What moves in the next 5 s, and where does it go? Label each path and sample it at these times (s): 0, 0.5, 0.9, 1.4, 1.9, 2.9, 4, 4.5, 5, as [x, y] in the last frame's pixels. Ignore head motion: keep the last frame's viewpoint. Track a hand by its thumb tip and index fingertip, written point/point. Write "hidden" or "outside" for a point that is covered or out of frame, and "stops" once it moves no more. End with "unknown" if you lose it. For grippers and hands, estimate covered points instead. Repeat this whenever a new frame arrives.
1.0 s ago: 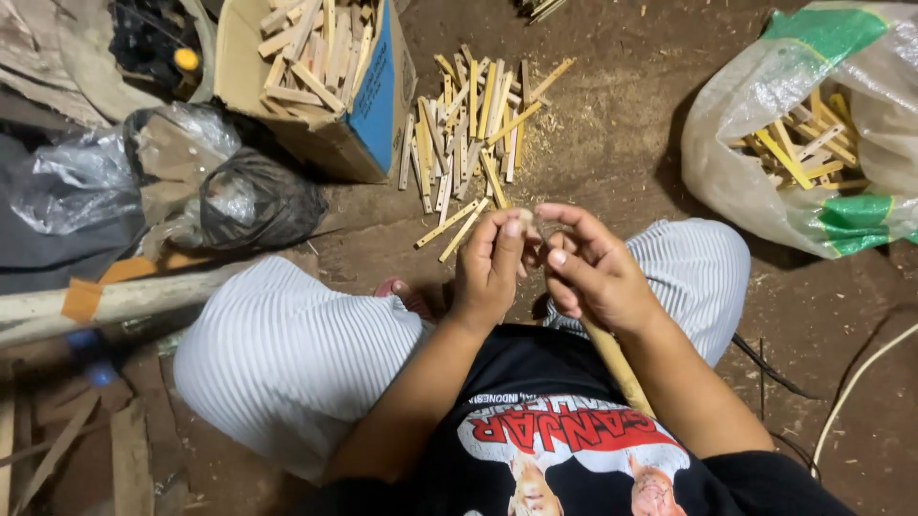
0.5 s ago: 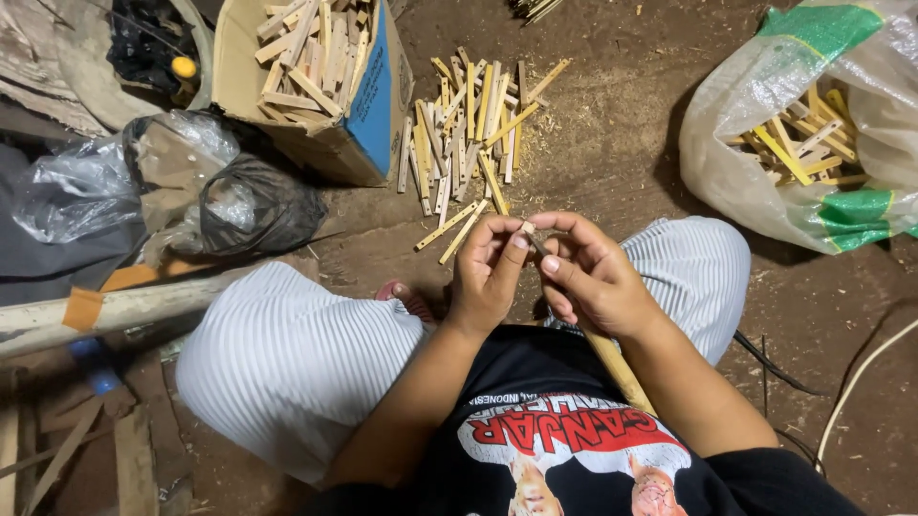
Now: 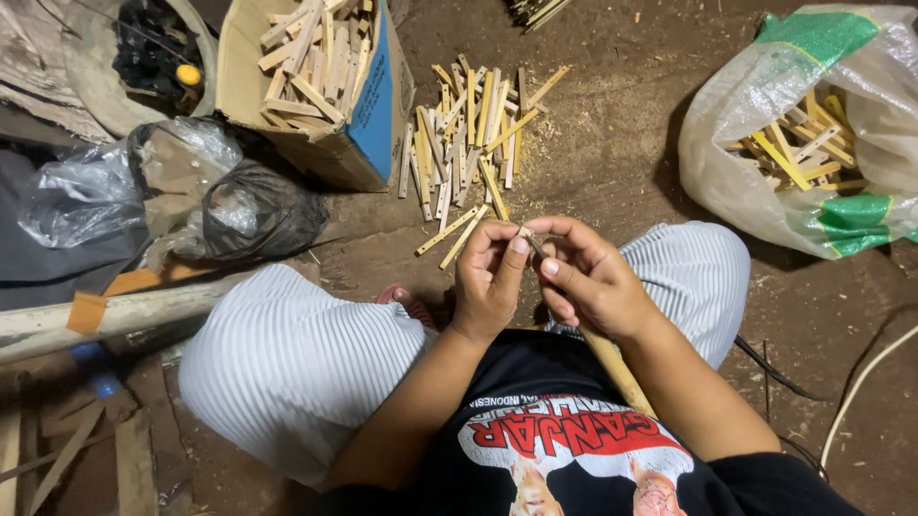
knife with long wooden handle: [608, 354] [611, 345] [605, 349] [605, 347] [621, 328] [682, 340] [605, 343] [610, 362] [625, 354]
pale wooden stick: [519, 239] [518, 242] [521, 243] [518, 240] [521, 281] [794, 153] stops
yellow wooden stick: [493, 191] [493, 191] [493, 191] [493, 191] [493, 191] [493, 191] [519, 246] [520, 245] [528, 258]
left hand: [517, 241]/[516, 236] [502, 232]/[527, 234] [505, 233]/[525, 251] [507, 233]/[526, 243] [540, 235]/[541, 227] [506, 210]/[511, 205] [518, 252]/[519, 224] [526, 253]/[523, 222] [536, 264]/[531, 231]
right hand: [544, 268]/[528, 228] [558, 257]/[546, 215] [545, 266]/[529, 228] [546, 259]/[530, 228] [578, 248]/[563, 220] [659, 224]/[657, 201] [546, 259]/[531, 228] [555, 268]/[545, 218] [580, 256]/[571, 220]

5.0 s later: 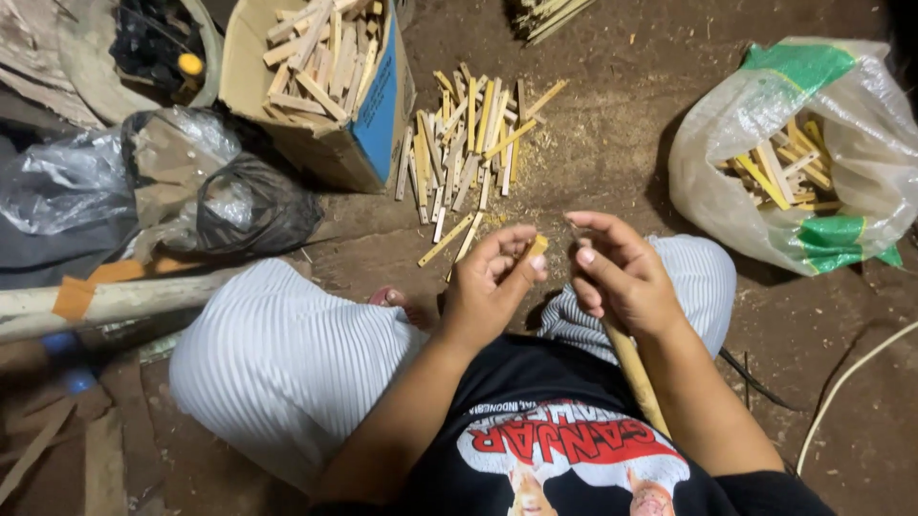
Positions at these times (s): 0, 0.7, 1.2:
knife with long wooden handle: [624, 351] [609, 361] [605, 361]
left hand: [539, 260]/[534, 229] [526, 251]/[518, 244] [514, 243]/[523, 232]
right hand: [581, 255]/[573, 219] [551, 276]/[536, 241] [551, 278]/[538, 234]

